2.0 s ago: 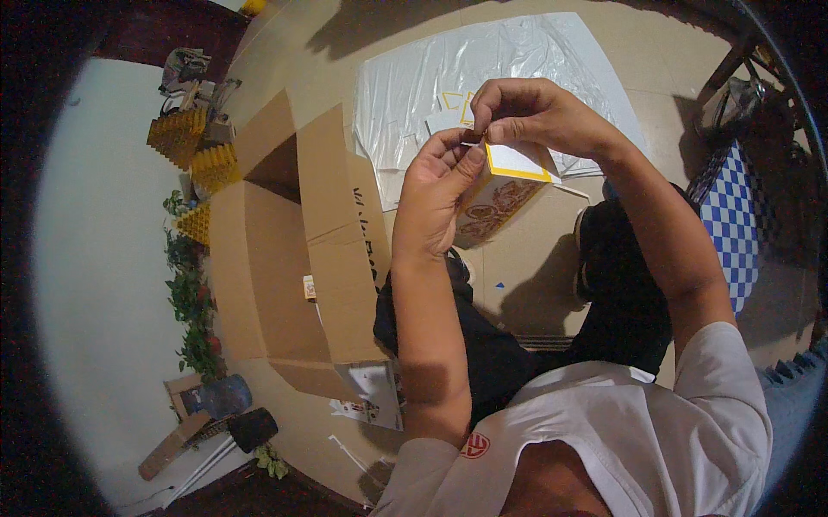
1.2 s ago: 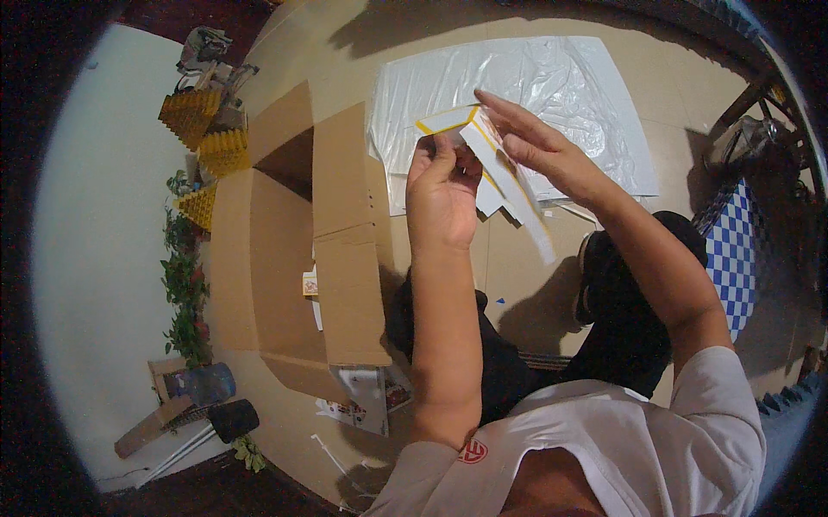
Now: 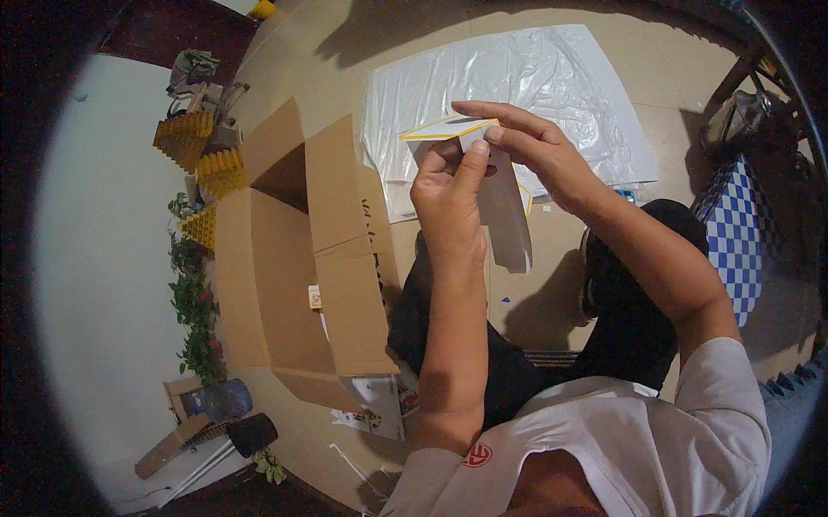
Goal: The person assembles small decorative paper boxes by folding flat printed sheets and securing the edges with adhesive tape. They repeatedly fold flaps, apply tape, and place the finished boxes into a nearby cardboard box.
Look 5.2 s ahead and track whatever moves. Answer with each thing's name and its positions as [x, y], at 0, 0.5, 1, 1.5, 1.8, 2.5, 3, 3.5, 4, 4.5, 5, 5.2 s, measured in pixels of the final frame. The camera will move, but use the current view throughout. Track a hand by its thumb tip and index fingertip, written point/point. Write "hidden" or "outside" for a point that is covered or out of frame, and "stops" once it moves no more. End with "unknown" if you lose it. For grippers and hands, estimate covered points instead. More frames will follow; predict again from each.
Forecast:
white and yellow printed paper box: [492, 174] [497, 167] [489, 171] [523, 193] [540, 185] [553, 182] [550, 178] [522, 132] [442, 122] [439, 131] [444, 127] [446, 126]
left hand: [479, 144]/[468, 131] [494, 142]/[484, 135] [477, 142]/[473, 134] [501, 162]/[495, 158] [523, 159]/[514, 155] [542, 160]/[535, 157] [540, 160]/[532, 153] [540, 147]/[535, 151] [512, 155]/[501, 153] [524, 181]/[519, 174] stops
right hand: [496, 133]/[463, 112] [499, 130]/[471, 115] [485, 132]/[464, 114] [647, 219]/[648, 210] [627, 228]/[629, 220] [628, 227]/[624, 229] [622, 234]/[619, 238] [610, 131]/[602, 113] [553, 135]/[537, 99] [551, 154]/[532, 123] [549, 160]/[525, 138] [550, 171]/[527, 143]

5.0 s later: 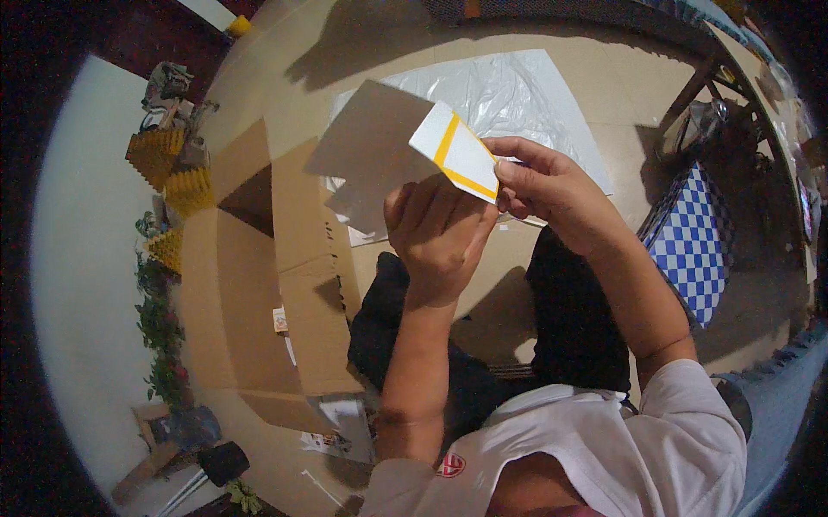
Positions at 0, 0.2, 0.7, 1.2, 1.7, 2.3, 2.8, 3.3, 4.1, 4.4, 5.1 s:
white and yellow printed paper box: [404, 145] [405, 144] [430, 156] [456, 179] [421, 204] [426, 156] [427, 161] [439, 171] [435, 177] [441, 177] [490, 187]
left hand: [482, 196]/[474, 187] [477, 195]/[472, 185] [477, 190]/[467, 178] [438, 165]/[443, 164] [367, 172]/[375, 165] [416, 161]/[424, 158] [462, 173]/[466, 172] [481, 169]/[487, 173] [482, 172]/[482, 171] [479, 172]/[477, 170] [499, 186]/[495, 184]
right hand: [497, 171]/[477, 154] [498, 181]/[479, 158] [489, 171]/[476, 152] [489, 172]/[487, 130] [461, 240]/[461, 189] [478, 211]/[461, 162] [493, 197]/[470, 157] [494, 184]/[487, 129] [511, 162]/[480, 148] [589, 123]/[559, 116] [586, 240]/[586, 237]

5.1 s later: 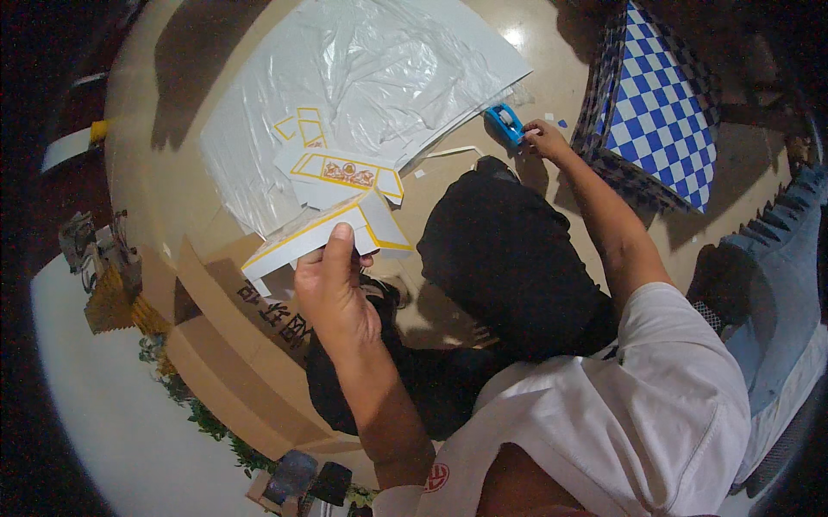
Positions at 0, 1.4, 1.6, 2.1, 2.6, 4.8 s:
white and yellow printed paper box: [330, 233] [295, 253] [280, 265] [259, 305] [256, 318] [296, 370]
left hand: [338, 227]/[336, 217] [328, 227]/[330, 217] [320, 234]/[323, 222] [304, 275]/[311, 264] [314, 286]/[308, 263] [290, 376]/[235, 328]
right hand: [523, 135]/[522, 130] [483, 140]/[477, 128] [389, 168]/[349, 110] [317, 284]/[252, 212] [316, 277]/[275, 232] [266, 377]/[223, 347]

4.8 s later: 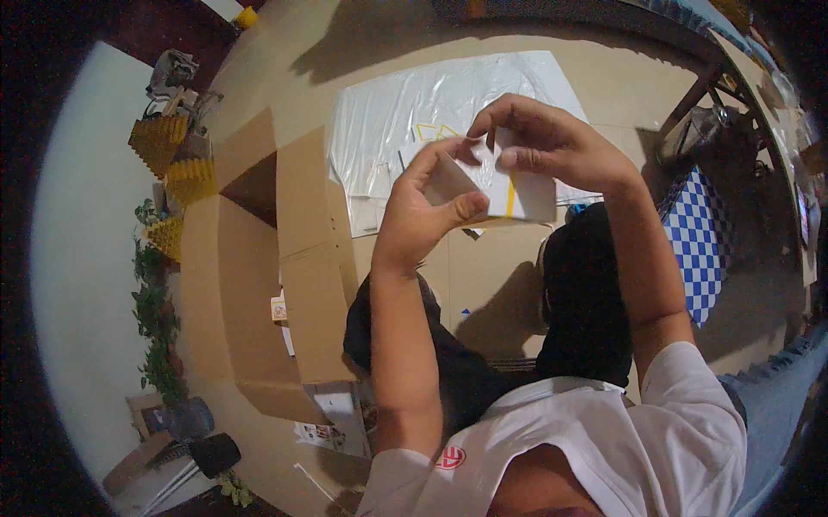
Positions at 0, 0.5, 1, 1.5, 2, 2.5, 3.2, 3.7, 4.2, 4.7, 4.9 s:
white and yellow printed paper box: [502, 184] [513, 165] [515, 197] [508, 225] [500, 207] [501, 209] [478, 191] [474, 175] [507, 181] [518, 184] [518, 182]
left hand: [486, 188]/[463, 145] [485, 173]/[473, 166] [511, 184]/[501, 171] [504, 176]/[497, 157] [495, 167]/[486, 164] [496, 169]/[486, 162] [453, 152]/[446, 151] [440, 155]/[438, 151] [486, 169]/[481, 169] [500, 171]/[495, 171] [500, 170]/[492, 168]
right hand: [505, 160]/[483, 132] [518, 126]/[502, 100] [517, 160]/[479, 113] [497, 159]/[466, 109] [501, 149]/[487, 147] [502, 156]/[485, 151] [500, 149]/[489, 134] [576, 119]/[563, 110] [586, 241]/[588, 236] [580, 239]/[583, 239] [582, 244]/[584, 246]

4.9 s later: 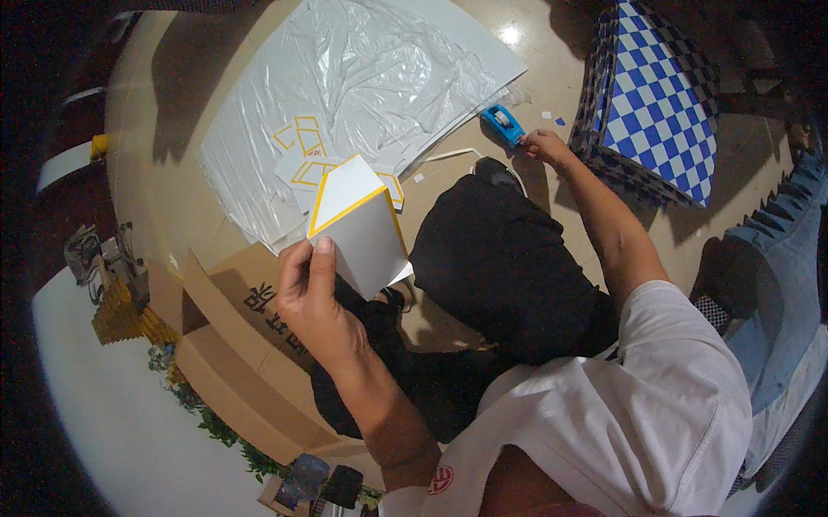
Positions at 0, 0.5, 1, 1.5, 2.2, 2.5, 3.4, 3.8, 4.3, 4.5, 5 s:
white and yellow printed paper box: [358, 226] [349, 233] [320, 261] [315, 255] [300, 264] [237, 271] [215, 360] [216, 343] [263, 326] [278, 334] [302, 361]
left hand: [322, 243]/[317, 236] [309, 246]/[304, 241] [294, 270]/[295, 267] [288, 267]/[287, 264] [284, 283]/[279, 282] [278, 288]/[263, 297] [281, 370]/[261, 382] [275, 359]/[258, 376] [266, 362]/[261, 357] [260, 359]/[256, 355] [253, 356]/[261, 343]
right hand: [522, 141]/[526, 142] [523, 144]/[523, 150] [519, 142]/[515, 148] [529, 140]/[526, 143] [481, 134]/[482, 130] [275, 226]/[264, 157] [237, 362]/[233, 275] [238, 333]/[242, 262] [257, 340]/[227, 209] [265, 321]/[244, 248] [282, 352]/[269, 327]

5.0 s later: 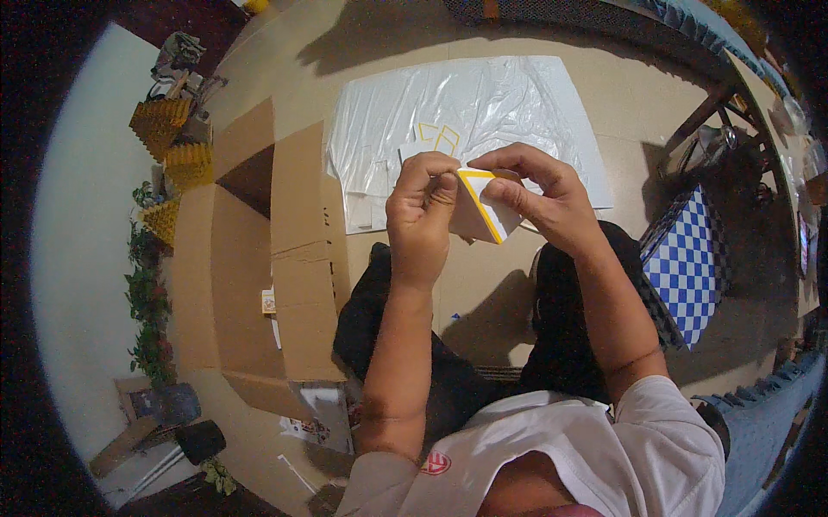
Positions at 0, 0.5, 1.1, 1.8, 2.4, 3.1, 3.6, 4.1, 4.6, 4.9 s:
white and yellow printed paper box: [481, 207] [454, 180] [453, 184] [458, 202] [483, 221] [514, 238] [519, 241] [514, 237] [500, 243] [499, 242]
left hand: [454, 174]/[461, 176] [373, 160]/[360, 140] [390, 160]/[405, 160] [427, 159]/[441, 165] [427, 164]/[435, 167] [499, 224]/[479, 214] [492, 209]/[475, 208] [495, 202]/[489, 182] [476, 193]/[462, 146] [486, 213]/[477, 162]
right hand: [490, 185]/[482, 172] [530, 153]/[518, 157] [548, 122]/[527, 115] [486, 176]/[477, 141] [485, 221]/[490, 171] [503, 222]/[510, 198] [512, 227]/[522, 207] [505, 223]/[491, 183] [484, 237]/[485, 200] [488, 240]/[490, 217]

